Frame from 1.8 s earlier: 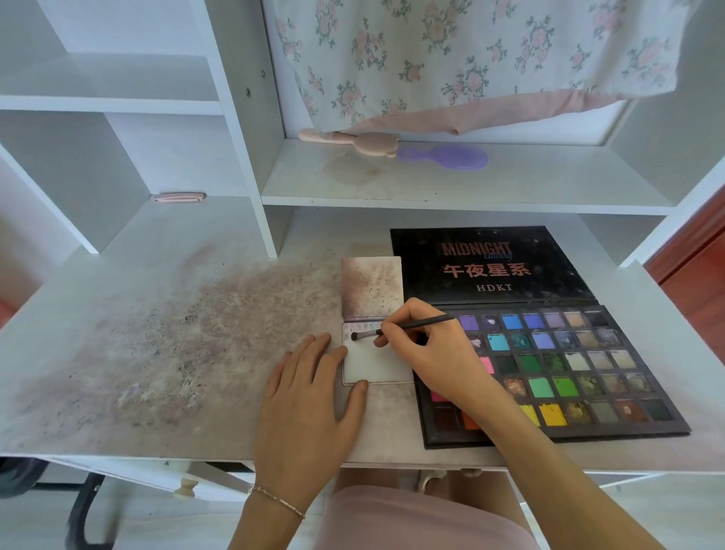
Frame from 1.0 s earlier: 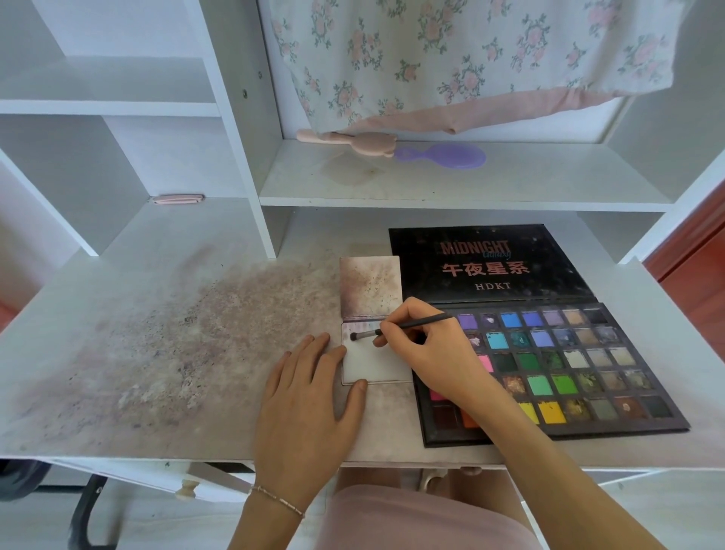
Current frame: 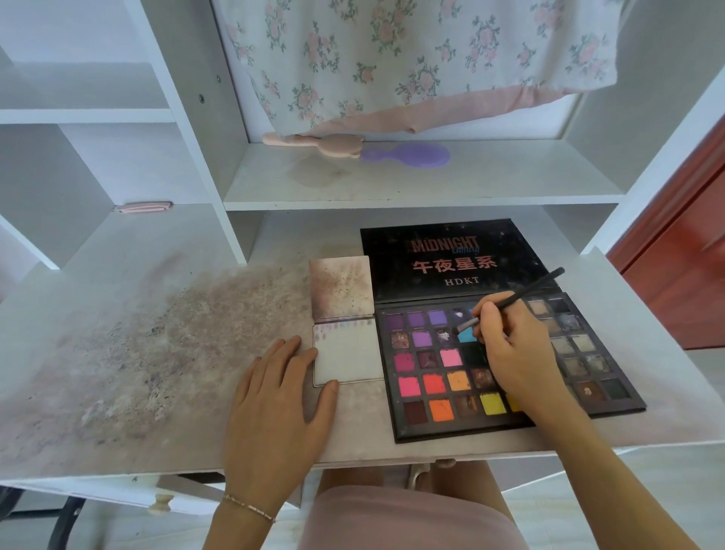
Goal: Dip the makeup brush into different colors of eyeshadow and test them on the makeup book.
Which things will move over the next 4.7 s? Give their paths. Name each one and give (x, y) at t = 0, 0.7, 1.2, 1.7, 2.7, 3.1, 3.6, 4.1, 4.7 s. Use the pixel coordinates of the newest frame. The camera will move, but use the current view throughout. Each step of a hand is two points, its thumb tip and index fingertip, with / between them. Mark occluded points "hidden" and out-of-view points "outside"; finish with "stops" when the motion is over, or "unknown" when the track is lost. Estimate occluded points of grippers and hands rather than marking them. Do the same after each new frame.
thin black makeup brush: (510, 299) (490, 306) (501, 301) (384, 311) (373, 315) (373, 315) (372, 316) (431, 293) (523, 303)
right hand: (480, 304)/(472, 314) (461, 309)/(457, 323) (468, 303)/(460, 311) (353, 311)/(354, 315) (347, 317)/(347, 319) (347, 318)/(346, 320) (347, 318)/(345, 320) (399, 291)/(388, 282) (489, 307)/(484, 317)

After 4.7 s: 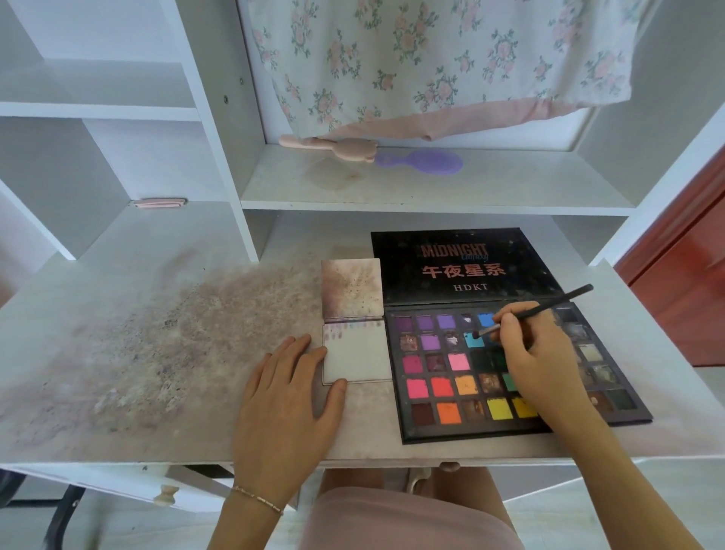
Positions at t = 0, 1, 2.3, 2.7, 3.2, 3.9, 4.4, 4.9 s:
thin black makeup brush: (532, 311) (540, 311) (390, 316) (391, 317) (391, 316) (419, 303) (555, 299) (548, 309)
right hand: (498, 313)/(494, 323) (502, 313)/(499, 321) (363, 318)/(364, 321) (363, 319)/(364, 321) (364, 317)/(364, 320) (389, 301)/(381, 296) (519, 298)/(509, 304) (512, 313)/(506, 319)

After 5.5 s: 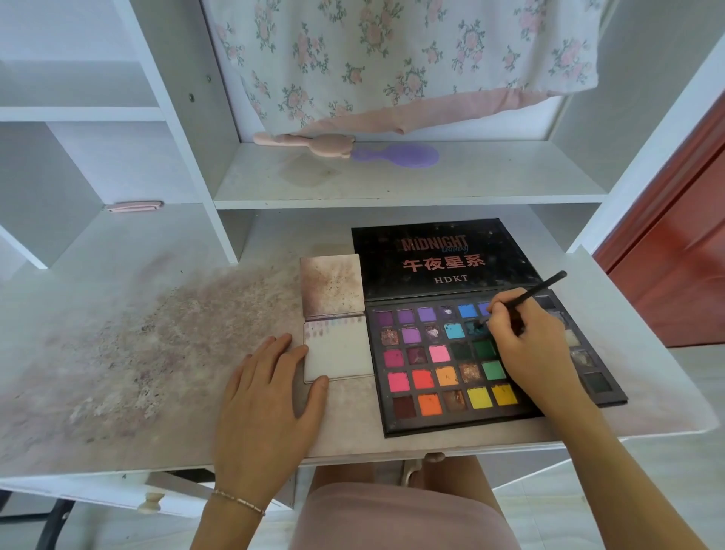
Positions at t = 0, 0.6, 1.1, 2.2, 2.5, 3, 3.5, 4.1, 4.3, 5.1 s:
thin black makeup brush: (520, 299) (500, 294) (379, 306) (375, 310) (375, 310) (376, 309) (405, 298) (573, 310) (561, 319) (554, 322)
right hand: (487, 304)/(487, 315) (460, 299)/(456, 301) (351, 309)/(350, 311) (349, 314)/(346, 315) (349, 315)/(348, 316) (348, 313)/(347, 314) (372, 298)/(364, 295) (538, 300)/(526, 303) (530, 309)/(520, 309) (523, 315)/(513, 319)

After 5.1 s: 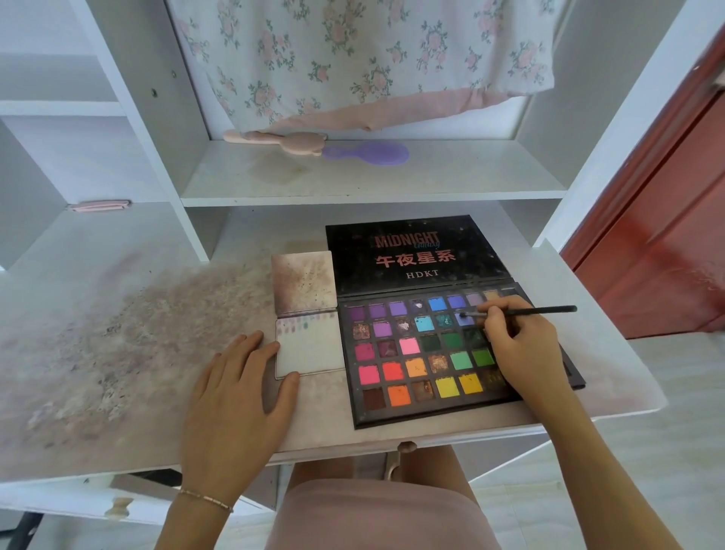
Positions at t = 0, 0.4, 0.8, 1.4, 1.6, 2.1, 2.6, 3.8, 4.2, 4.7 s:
thin black makeup brush: (518, 312) (521, 308) (392, 300) (354, 300) (354, 300) (355, 301) (355, 301) (539, 291) (532, 294) (531, 296)
right hand: (489, 306)/(480, 310) (489, 300)/(479, 305) (369, 302)/(363, 303) (333, 300)/(328, 303) (334, 301)/(329, 304) (332, 301)/(329, 304) (334, 302)/(331, 304) (511, 289)/(503, 295) (504, 296)/(500, 309) (505, 296)/(499, 309)

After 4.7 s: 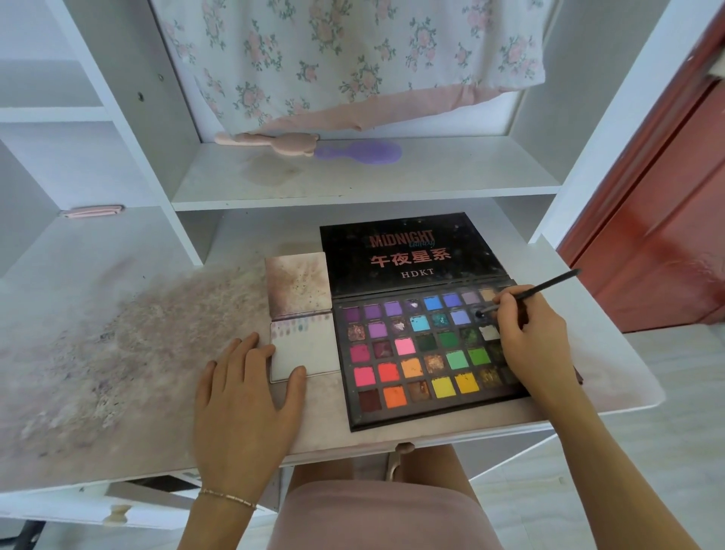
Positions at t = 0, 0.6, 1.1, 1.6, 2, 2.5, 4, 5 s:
thin black makeup brush: (527, 294) (532, 294) (398, 290) (356, 295) (352, 297) (352, 298) (519, 307) (549, 298)
left hand: (301, 371)/(272, 360) (300, 372)/(265, 347) stops
right hand: (500, 295)/(495, 307) (505, 292)/(499, 304) (370, 295)/(366, 297) (332, 299)/(327, 301) (332, 300)/(326, 304) (332, 302)/(326, 305) (487, 295)/(478, 297) (522, 298)/(514, 304)

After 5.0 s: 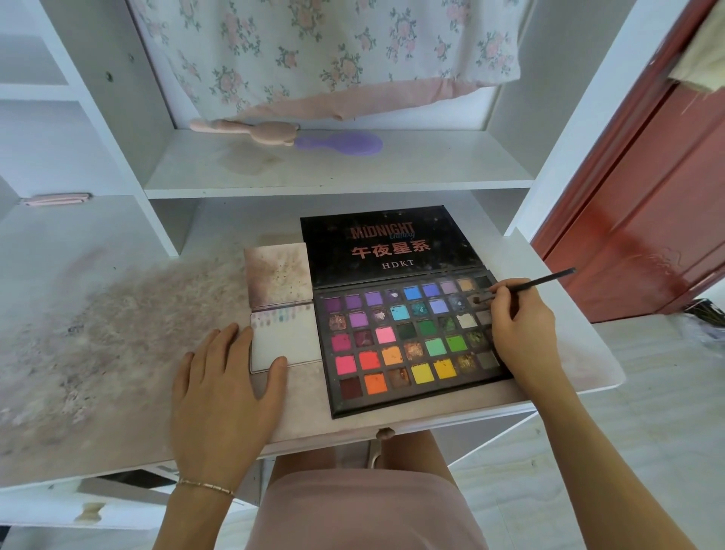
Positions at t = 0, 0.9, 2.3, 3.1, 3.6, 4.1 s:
thin black makeup brush: (522, 287) (374, 279) (341, 291) (342, 293) (401, 280) (547, 296)
right hand: (497, 288)/(489, 293) (347, 284)/(344, 285) (317, 295)/(315, 297) (319, 295)/(316, 298) (375, 281)/(363, 273) (523, 288)/(516, 281)

